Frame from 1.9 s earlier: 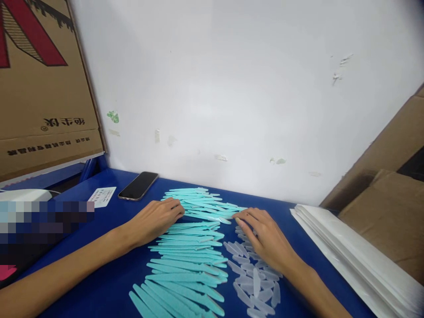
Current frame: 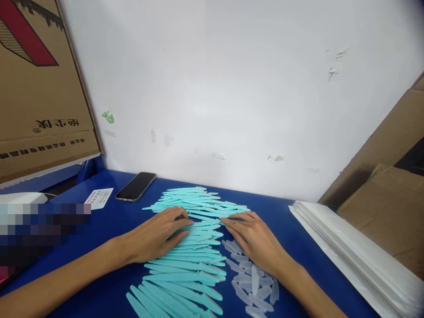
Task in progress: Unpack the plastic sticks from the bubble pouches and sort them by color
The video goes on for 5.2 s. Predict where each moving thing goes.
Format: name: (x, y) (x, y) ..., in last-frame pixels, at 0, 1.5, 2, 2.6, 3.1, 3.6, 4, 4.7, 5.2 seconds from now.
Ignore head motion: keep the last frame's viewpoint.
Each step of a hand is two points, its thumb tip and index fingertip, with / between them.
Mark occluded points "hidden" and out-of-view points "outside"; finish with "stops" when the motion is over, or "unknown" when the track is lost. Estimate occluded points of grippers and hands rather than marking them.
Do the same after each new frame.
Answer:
pile of turquoise plastic sticks: (185, 267) (185, 267) (185, 267) (185, 267) (185, 267) (185, 267) (187, 267) (193, 266) (196, 255)
left hand: (186, 232)/(196, 227) (181, 218)/(195, 213) (177, 212)/(188, 216) (182, 219)/(186, 222) (187, 232)/(195, 224) (189, 243)/(203, 227) outside/(204, 226) outside/(206, 236) (184, 290)/(205, 236)
right hand: (230, 229)/(220, 220) (252, 227)/(224, 222) (254, 223)/(229, 219) (245, 221)/(241, 222) (240, 222)/(235, 222) (231, 231)/(222, 220) (225, 238)/(215, 220) (222, 239)/(213, 227) (222, 240)/(211, 226)

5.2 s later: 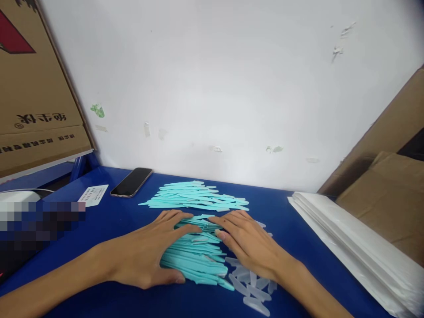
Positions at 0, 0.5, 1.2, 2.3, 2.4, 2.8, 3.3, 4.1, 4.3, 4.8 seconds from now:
pile of clear plastic caps: (251, 278) (251, 278) (251, 278) (250, 261) (253, 258) (255, 256) (256, 255) (254, 263) stops
left hand: (181, 284)/(202, 230) (186, 267)/(201, 230) (190, 265)/(200, 216) (192, 262)/(204, 223) (192, 261)/(204, 223) (192, 259)/(205, 224) (190, 259)/(201, 216) (190, 283)/(203, 220) (189, 287)/(204, 223) (176, 206)/(182, 202)
right hand: (219, 233)/(208, 220) (226, 243)/(217, 213) (221, 241)/(212, 224) (235, 277)/(231, 253) (238, 271)/(234, 252) (244, 284)/(238, 250) (250, 289)/(245, 247) (226, 236)/(221, 223) (227, 234)/(222, 224) (235, 221)/(229, 214)

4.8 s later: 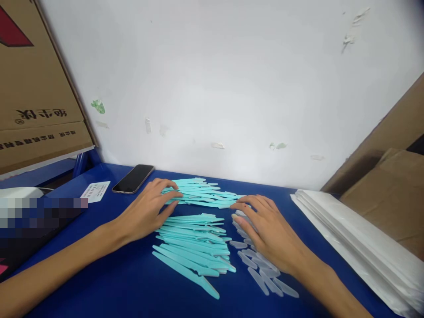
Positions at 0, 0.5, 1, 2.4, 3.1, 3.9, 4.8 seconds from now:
left hand: (177, 202)/(183, 199) (177, 203)/(184, 190) (175, 201)/(187, 197) (180, 210)/(185, 214) (179, 206)/(185, 207) (183, 207)/(184, 212) (186, 209)/(189, 213)
right hand: (237, 218)/(231, 211) (243, 211)/(234, 204) (246, 206)/(246, 205) (254, 202)/(254, 206) (248, 198)/(238, 193) (245, 199)/(233, 191) (234, 208)/(231, 210)

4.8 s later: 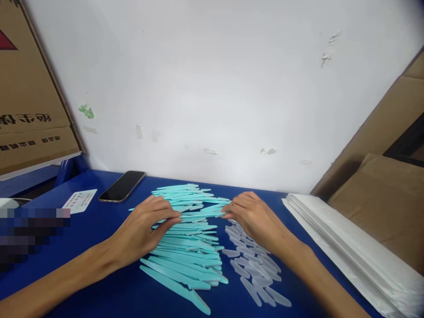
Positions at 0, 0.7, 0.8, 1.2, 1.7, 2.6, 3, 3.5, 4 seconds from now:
turquoise plastic stick: (200, 215) (192, 219) (192, 219) hidden hidden hidden hidden hidden hidden
left hand: (176, 219)/(180, 222) (173, 222)/(183, 220) (173, 220)/(179, 220) (175, 229)/(185, 227) (172, 217)/(177, 218) (169, 213)/(173, 216) (163, 205)/(166, 209) (168, 217)/(176, 217) (163, 211)/(162, 218)
right hand: (227, 215)/(224, 217) (231, 219)/(231, 218) (229, 214)/(224, 215) (214, 229)/(203, 214) (208, 241)/(196, 226) (211, 227)/(206, 210) (238, 203)/(233, 203) (232, 222)/(233, 230) (228, 217)/(233, 229)

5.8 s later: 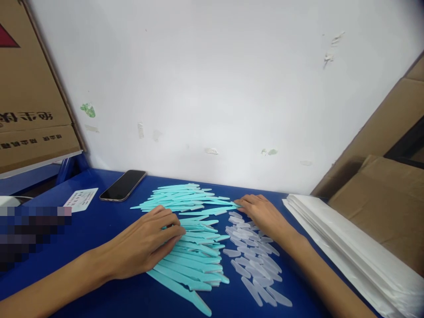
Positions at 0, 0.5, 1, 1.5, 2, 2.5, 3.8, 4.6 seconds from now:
turquoise plastic stick: (219, 202) (220, 203) (224, 202) (228, 191) (201, 214) (189, 224) (192, 235) hidden
left hand: (175, 236)/(185, 238) (175, 235)/(185, 239) (175, 235)/(185, 238) (173, 230)/(184, 232) (185, 234)/(194, 212) (180, 239)/(173, 244) (179, 239)/(173, 248) (180, 232)/(168, 241)
right hand: (240, 208)/(235, 205) (243, 205)/(239, 206) (253, 206)/(241, 203) (257, 205)/(243, 201) (229, 228)/(208, 215) (213, 235)/(204, 226) (219, 235)/(200, 232) (247, 212)/(243, 217)

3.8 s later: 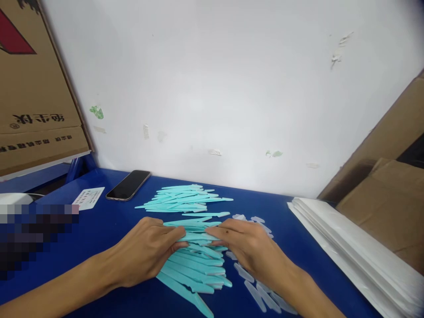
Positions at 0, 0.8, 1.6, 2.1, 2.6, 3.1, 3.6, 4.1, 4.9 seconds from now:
left hand: (182, 239)/(177, 248) (183, 232)/(171, 241) (182, 238)/(184, 238) (181, 237)/(186, 236) (181, 237)/(185, 237) (174, 235)/(189, 234) (178, 236)/(190, 233) (181, 236)/(191, 232) (179, 222)/(187, 223)
right hand: (222, 237)/(203, 233) (251, 215)/(246, 219) (245, 218)/(245, 225) (240, 214)/(247, 216) (237, 215)/(245, 220) (237, 217)/(235, 220) (228, 222)/(219, 213) (233, 219)/(222, 218) (239, 214)/(223, 219)

